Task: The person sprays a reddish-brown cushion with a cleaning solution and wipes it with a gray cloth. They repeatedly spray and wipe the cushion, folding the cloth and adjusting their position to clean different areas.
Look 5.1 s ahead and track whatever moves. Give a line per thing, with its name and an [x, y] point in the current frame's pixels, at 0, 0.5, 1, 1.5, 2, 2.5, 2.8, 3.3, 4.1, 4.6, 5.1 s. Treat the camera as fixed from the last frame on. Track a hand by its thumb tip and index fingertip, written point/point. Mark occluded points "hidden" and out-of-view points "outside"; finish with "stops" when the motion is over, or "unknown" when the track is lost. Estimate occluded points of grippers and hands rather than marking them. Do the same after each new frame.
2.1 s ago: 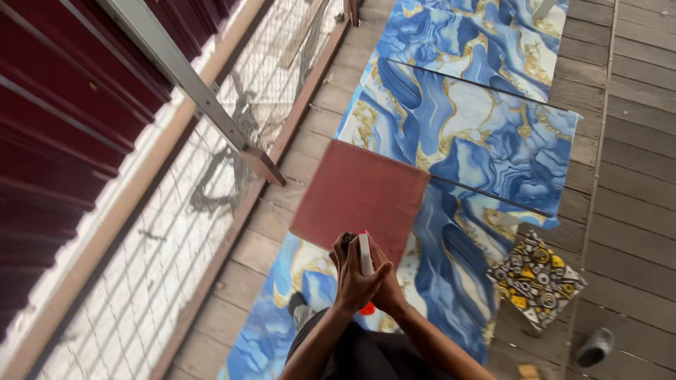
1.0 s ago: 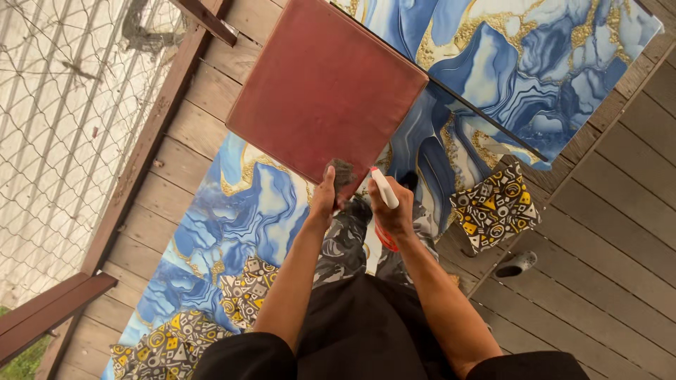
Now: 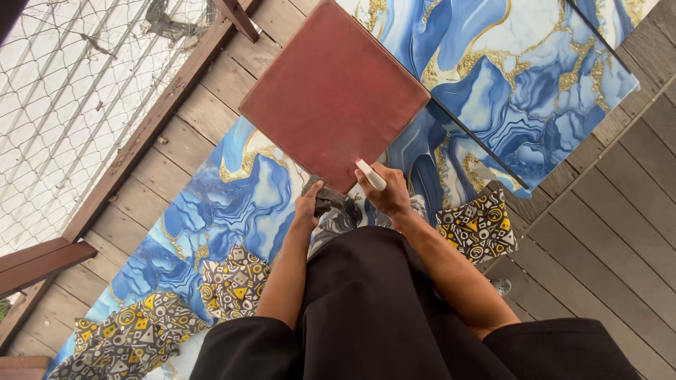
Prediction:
red spray bottle with white trigger head: [375, 184] [371, 181] [418, 190] [384, 202] [373, 200] [374, 189] [366, 186] [364, 182] [374, 179] [391, 183] [414, 194]
gray cloth: [325, 197] [328, 203] [342, 200] [326, 200] [313, 200] [317, 200] [316, 197] [321, 192] [322, 192] [324, 195] [327, 199]
left hand: [322, 176]/[323, 180] [326, 179]/[332, 183] [349, 181]/[351, 183] [310, 176]/[311, 181] [295, 178]/[297, 183] [297, 176]/[300, 180] [296, 175]/[300, 180] [308, 172]/[315, 177] [311, 173]/[318, 177] stops
right hand: [357, 170]/[365, 175] [356, 170]/[360, 169] [403, 165]/[409, 172] [372, 197]/[379, 198] [359, 197]/[366, 196] [352, 182]/[359, 173] [347, 183]/[356, 150] [342, 180]/[358, 140] [353, 175]/[376, 135] [372, 177]/[381, 174] [396, 172]/[405, 173]

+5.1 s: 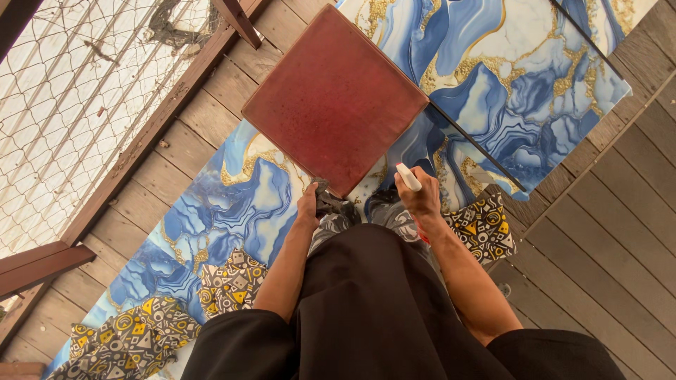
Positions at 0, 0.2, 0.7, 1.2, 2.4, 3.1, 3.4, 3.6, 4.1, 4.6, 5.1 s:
red spray bottle with white trigger head: [413, 194] [422, 202] [419, 201] [420, 192] [393, 113] [384, 116] [379, 111] [388, 122] [399, 115] [396, 118] [382, 121]
gray cloth: [327, 199] [330, 199] [330, 199] [325, 212] [358, 173] [339, 152] [344, 157] [348, 163] [344, 155] [341, 130] [341, 130]
left hand: [316, 177]/[322, 182] [318, 177]/[324, 182] [318, 177]/[323, 183] [314, 188]/[321, 193] [356, 165]/[358, 169] [320, 154]/[331, 147] [342, 149]/[353, 154] [344, 157]/[358, 160] [341, 152]/[350, 172] [351, 135]/[350, 152] [348, 135]/[340, 156]
right hand: [396, 172]/[404, 174] [405, 173]/[414, 174] [403, 177]/[413, 181] [403, 162]/[411, 163] [377, 98]/[384, 105] [367, 102]/[374, 108] [365, 101]/[372, 94] [373, 106]/[377, 113] [383, 98]/[388, 105] [380, 105]/[385, 111] [365, 117]/[368, 110]

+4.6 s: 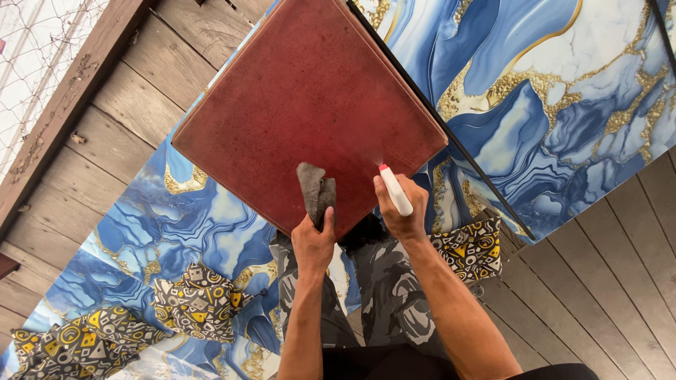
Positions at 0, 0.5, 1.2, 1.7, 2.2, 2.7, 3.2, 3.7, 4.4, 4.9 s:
red spray bottle with white trigger head: [396, 198] [376, 198] [377, 199] [370, 121] [292, 97] [309, 122] [360, 148] [417, 187] [450, 208] [292, 139]
gray cloth: [316, 192] [315, 197] [318, 195] [273, 130] [216, 134] [208, 123] [245, 136] [307, 177] [340, 212] [208, 165]
left hand: [329, 207]/[327, 221] [324, 214]/[311, 234] [296, 216]/[296, 201] [245, 203]/[242, 187] [150, 170]/[143, 155] [220, 173]/[216, 167] [263, 198]/[259, 201] [323, 234]/[317, 235] [326, 247]/[326, 247] [185, 198]/[191, 198]
right hand: [374, 175]/[381, 180] [350, 189]/[356, 176] [354, 191]/[352, 176] [341, 116]/[328, 100] [259, 95]/[247, 80] [250, 118]/[240, 107] [300, 150]/[293, 144] [361, 181]/[357, 177] [383, 212]/[378, 205] [228, 128]/[236, 126]

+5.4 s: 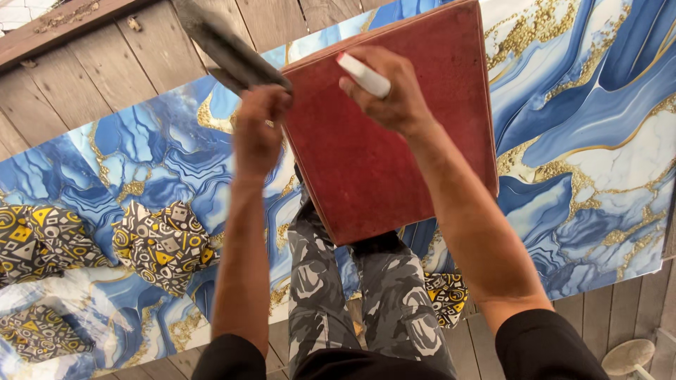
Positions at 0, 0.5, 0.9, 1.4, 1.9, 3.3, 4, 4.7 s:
red spray bottle with white trigger head: [370, 81] [477, 145] [552, 125] stops
gray cloth: [230, 51] [354, 209] [454, 182] [500, 161] [349, 158] [334, 96] [347, 131] [371, 208]
left hand: [289, 96]/[288, 95] [403, 245]/[400, 248] [496, 187]/[492, 187] [503, 184]/[492, 187] [316, 138]/[314, 147] [313, 152]/[306, 154] [325, 192]/[319, 192] [354, 247]/[349, 249]
right hand: [345, 78]/[351, 59] [488, 112]/[509, 110] [567, 128]/[588, 126] [515, 168]/[549, 131] [423, 156]/[415, 150] [410, 119]/[401, 119] [419, 166]/[414, 163] [438, 239]/[431, 235]

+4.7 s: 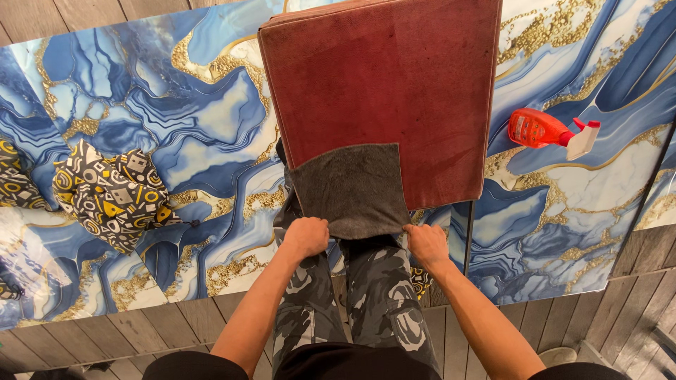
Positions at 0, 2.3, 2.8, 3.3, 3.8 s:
gray cloth: [350, 191] outside [405, 52] [409, 75] [410, 145]
left hand: [326, 229]/[321, 231] outside [363, 111]/[355, 112] [372, 146]/[363, 144] [380, 206]/[372, 205]

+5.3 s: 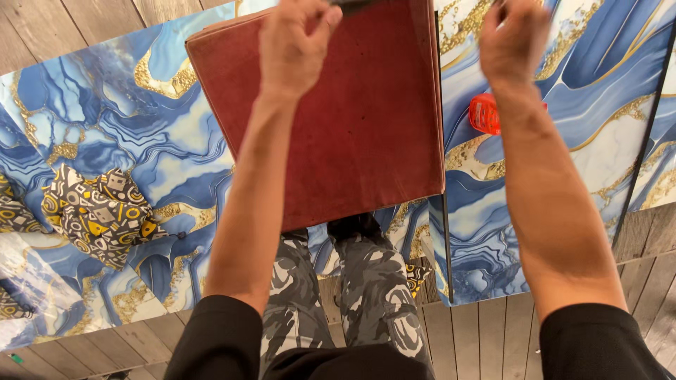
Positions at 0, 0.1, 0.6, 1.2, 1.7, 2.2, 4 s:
gray cloth: [357, 5] [400, 22] [390, 92] [390, 212] [352, 224] [251, 82] [345, 46]
left hand: [339, 6]/[330, 18] [354, 44]/[344, 50] [354, 156]/[350, 158] [343, 252]/[334, 245] [289, 230]/[284, 238] [207, 58]/[198, 47] [193, 136]/[196, 136]
right hand: [500, 1]/[495, 5] [468, 40]/[465, 39] [455, 145]/[451, 141] [430, 260]/[433, 263] [429, 224]/[426, 221] [261, 51]/[256, 16] outside

